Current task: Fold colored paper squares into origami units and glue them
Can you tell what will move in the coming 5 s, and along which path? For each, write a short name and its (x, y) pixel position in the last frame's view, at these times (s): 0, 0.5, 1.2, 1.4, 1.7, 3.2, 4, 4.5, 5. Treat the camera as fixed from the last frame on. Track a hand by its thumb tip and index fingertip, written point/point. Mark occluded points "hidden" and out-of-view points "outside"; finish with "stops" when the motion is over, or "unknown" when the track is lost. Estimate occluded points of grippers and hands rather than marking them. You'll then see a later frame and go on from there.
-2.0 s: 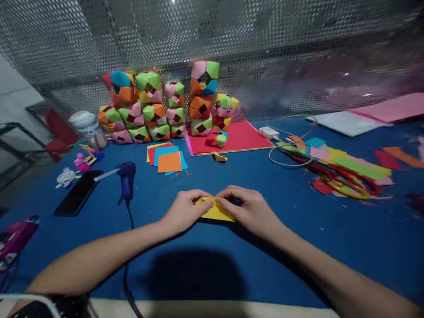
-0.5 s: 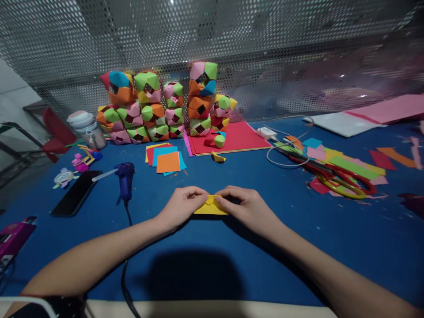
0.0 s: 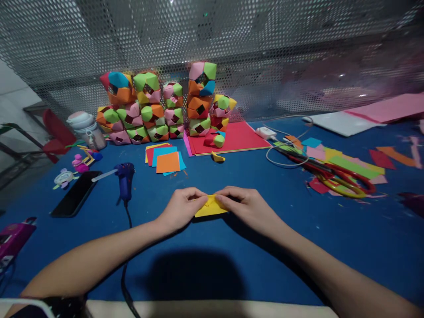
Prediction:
yellow folded paper unit: (211, 207) (209, 211) (211, 210) (210, 212) (211, 209) (213, 214) (210, 216) (211, 216) (209, 210)
left hand: (209, 199)/(210, 203) (210, 199)/(213, 199) (214, 202)/(214, 208) (216, 204)/(215, 209) (216, 208)/(214, 210) (212, 206)/(216, 209) (209, 210)/(210, 211) (209, 204)/(217, 208) (207, 201)/(210, 201)
right hand: (219, 198)/(211, 201) (218, 196)/(214, 203) (219, 197)/(215, 204) (218, 201)/(212, 201) (218, 201)/(212, 205) (216, 203)/(214, 208) (214, 207)/(210, 209) (216, 205)/(214, 210) (216, 202)/(213, 205)

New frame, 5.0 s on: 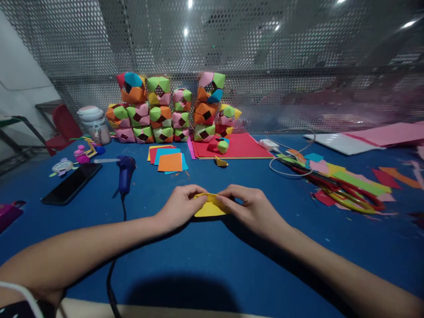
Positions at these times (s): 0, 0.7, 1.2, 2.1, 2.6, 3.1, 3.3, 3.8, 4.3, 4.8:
yellow folded paper unit: (210, 207) (212, 210) (215, 207) (212, 214) (211, 221) (211, 207) (212, 206) (211, 207) (213, 207) (214, 208)
left hand: (209, 197)/(212, 199) (209, 199)/(203, 201) (210, 198)/(212, 197) (212, 203)/(214, 208) (212, 207)/(215, 215) (208, 198)/(209, 199) (209, 199)/(209, 201) (206, 200)/(205, 202) (208, 197)/(208, 201) (210, 202)/(213, 200)
right hand: (219, 198)/(215, 203) (216, 199)/(213, 193) (218, 195)/(214, 194) (216, 201)/(210, 196) (217, 201)/(215, 205) (216, 203)/(213, 203) (217, 198)/(215, 199) (220, 199)/(217, 204) (215, 197)/(209, 199) (216, 198)/(211, 200)

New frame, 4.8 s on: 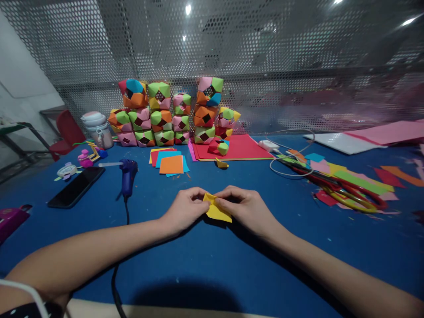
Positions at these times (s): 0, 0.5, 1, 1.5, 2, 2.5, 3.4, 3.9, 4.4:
yellow folded paper unit: (216, 209) (215, 215) (216, 222) (212, 211) (214, 209) (214, 204) (210, 203) (212, 205) (211, 208)
left hand: (212, 203)/(215, 202) (211, 202)/(212, 207) (212, 209)/(211, 212) (209, 201)/(209, 204) (212, 201)/(216, 200) (214, 202)/(208, 199) (212, 198)/(212, 199) (211, 202)/(216, 198) (213, 197)/(216, 201)
right hand: (218, 200)/(213, 202) (216, 201)/(213, 202) (215, 202)/(214, 207) (215, 203)/(214, 209) (218, 202)/(213, 204) (221, 197)/(216, 197) (216, 195)/(214, 193) (215, 196)/(216, 199) (217, 198)/(217, 201)

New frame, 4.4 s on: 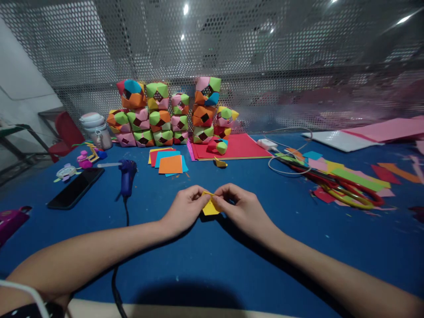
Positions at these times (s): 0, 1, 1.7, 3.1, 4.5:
yellow folded paper unit: (210, 207) (213, 208) (211, 205) (211, 206) (200, 196)
left hand: (212, 196)/(214, 200) (212, 199)/(213, 197) (211, 196)/(216, 202) (208, 203)/(211, 203) (199, 196)/(203, 191)
right hand: (216, 197)/(216, 200) (216, 197)/(213, 200) (217, 198)/(214, 202) (219, 199)/(212, 200) (227, 196)/(225, 200)

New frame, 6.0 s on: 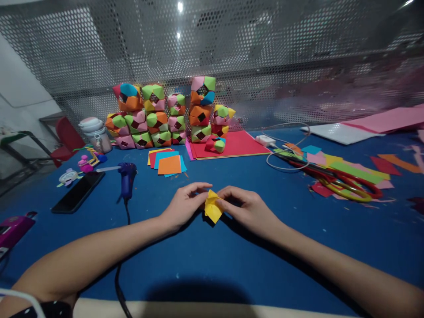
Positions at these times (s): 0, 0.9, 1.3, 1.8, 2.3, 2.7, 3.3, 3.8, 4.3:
yellow folded paper unit: (213, 208) (209, 198) (200, 193) (199, 189) (198, 189) (196, 188) (198, 192) stops
yellow folded paper unit: hidden (225, 186) (214, 180) (204, 180) (202, 183) hidden hidden hidden hidden
left hand: (210, 195)/(214, 188) (207, 193)/(205, 190) (199, 187)/(195, 185) (198, 182)/(193, 184) (198, 182)/(192, 183) (196, 184)/(191, 182) (199, 189)/(199, 188) (200, 186)/(204, 183) (200, 187)/(204, 188)
right hand: (218, 200)/(215, 204) (226, 182)/(226, 186) (217, 178)/(220, 181) (207, 179)/(210, 181) (203, 183)/(206, 187) (201, 185)/(206, 187) (204, 186)/(205, 187) stops

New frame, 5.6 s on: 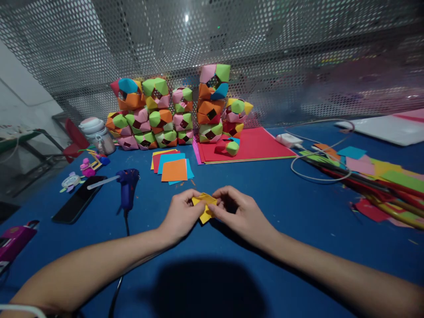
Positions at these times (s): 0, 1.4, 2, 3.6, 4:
yellow folded paper unit: (205, 208) (207, 208) (211, 210) (239, 282) (223, 308)
left hand: (208, 202)/(209, 203) (207, 199)/(204, 203) (215, 206)/(213, 203) (229, 275)/(248, 270) outside
right hand: (211, 205)/(213, 203) (214, 200)/(213, 210) (216, 201)/(218, 211) (150, 206)/(152, 201) (113, 201)/(128, 196)

